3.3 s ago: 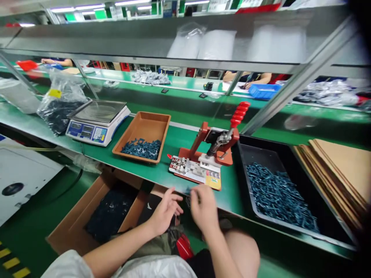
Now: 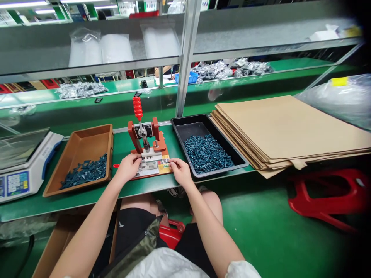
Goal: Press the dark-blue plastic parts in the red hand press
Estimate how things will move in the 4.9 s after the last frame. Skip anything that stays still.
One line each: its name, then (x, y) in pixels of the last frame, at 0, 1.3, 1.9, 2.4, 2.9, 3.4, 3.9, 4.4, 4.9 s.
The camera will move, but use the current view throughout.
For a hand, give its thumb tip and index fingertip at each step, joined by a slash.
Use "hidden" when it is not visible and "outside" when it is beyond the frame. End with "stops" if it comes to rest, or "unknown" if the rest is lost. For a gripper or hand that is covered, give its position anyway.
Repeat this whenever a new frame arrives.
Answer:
red ribbed press lever: (137, 108) (137, 108) (137, 108) (137, 108) (137, 108) (137, 108) (139, 139) (140, 131) (139, 110)
left hand: (140, 159)/(142, 159) (151, 170)/(150, 165) (150, 170)/(151, 164) (149, 170)/(150, 166) (133, 149)/(133, 140) (128, 133)/(121, 120) (152, 144)/(144, 131) (150, 130)/(150, 118) (135, 152)/(125, 139)
right hand: (170, 162)/(168, 162) (156, 163)/(153, 161) (154, 164)/(151, 161) (154, 164)/(149, 161) (155, 163)/(150, 160) (156, 163)/(149, 158) (157, 165)/(154, 162) (158, 163)/(154, 161) (157, 164)/(149, 159)

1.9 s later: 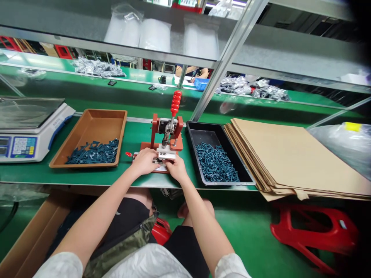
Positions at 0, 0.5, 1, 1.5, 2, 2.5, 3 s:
red ribbed press lever: (176, 103) (176, 103) (176, 103) (176, 103) (166, 132) (169, 124) (173, 103)
left hand: (159, 165)/(160, 160) (158, 165)/(159, 161) (151, 140)/(150, 131) (154, 124)/(148, 109) (179, 141)/(173, 126) (180, 126)/(183, 114) (153, 144)/(146, 129)

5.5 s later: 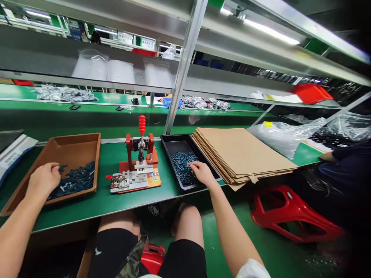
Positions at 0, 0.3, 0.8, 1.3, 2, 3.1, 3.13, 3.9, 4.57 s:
dark-blue plastic pin: (189, 164) (186, 170) (154, 181) (154, 179) (152, 174) hidden hidden hidden hidden
right hand: (188, 164)/(187, 166) (186, 168)/(186, 167) (156, 182)/(156, 182) (155, 180)/(153, 179) (153, 175)/(154, 175) (143, 177)/(139, 176) (142, 178)/(139, 177) (144, 175)/(140, 173) (145, 173)/(143, 169)

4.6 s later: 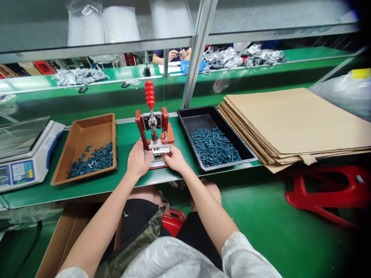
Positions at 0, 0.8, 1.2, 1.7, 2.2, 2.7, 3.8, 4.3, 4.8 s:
red ribbed press lever: (150, 94) (154, 128) (147, 97) (149, 101) (149, 101) (149, 101) (143, 100) (146, 97) (146, 97)
left hand: (152, 151)/(148, 140) (168, 135)/(169, 118) (156, 118)/(142, 91) (133, 149)/(136, 146) (128, 152)/(129, 148) (142, 188)/(134, 175) (113, 218)/(113, 217) (109, 220)/(107, 220) (102, 230)/(101, 231)

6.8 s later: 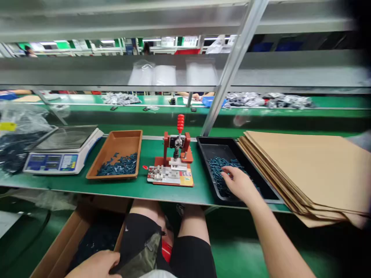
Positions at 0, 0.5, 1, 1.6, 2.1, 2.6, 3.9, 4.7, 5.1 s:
dark-blue plastic part: hidden hidden (119, 153) (143, 165) (178, 195) (173, 198) hidden hidden hidden
dark-blue plastic pin: hidden hidden (202, 172) (189, 179) (181, 197) hidden (188, 175) hidden hidden
left hand: (117, 277)/(114, 273) (117, 161)/(117, 161) (119, 157)/(118, 153) (143, 163)/(140, 162) (181, 198)/(178, 200) (175, 193)/(174, 196) unknown
right hand: (221, 172)/(219, 170) (222, 174)/(217, 174) (203, 176)/(199, 170) (189, 180)/(186, 177) (180, 197)/(173, 190) unknown

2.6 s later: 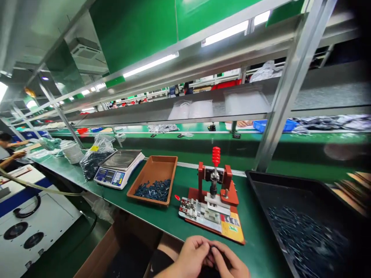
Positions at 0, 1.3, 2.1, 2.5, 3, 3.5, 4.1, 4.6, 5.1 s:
red ribbed press lever: (216, 157) (216, 157) (216, 157) (216, 157) (216, 157) (216, 157) (215, 173) (214, 175) (213, 177)

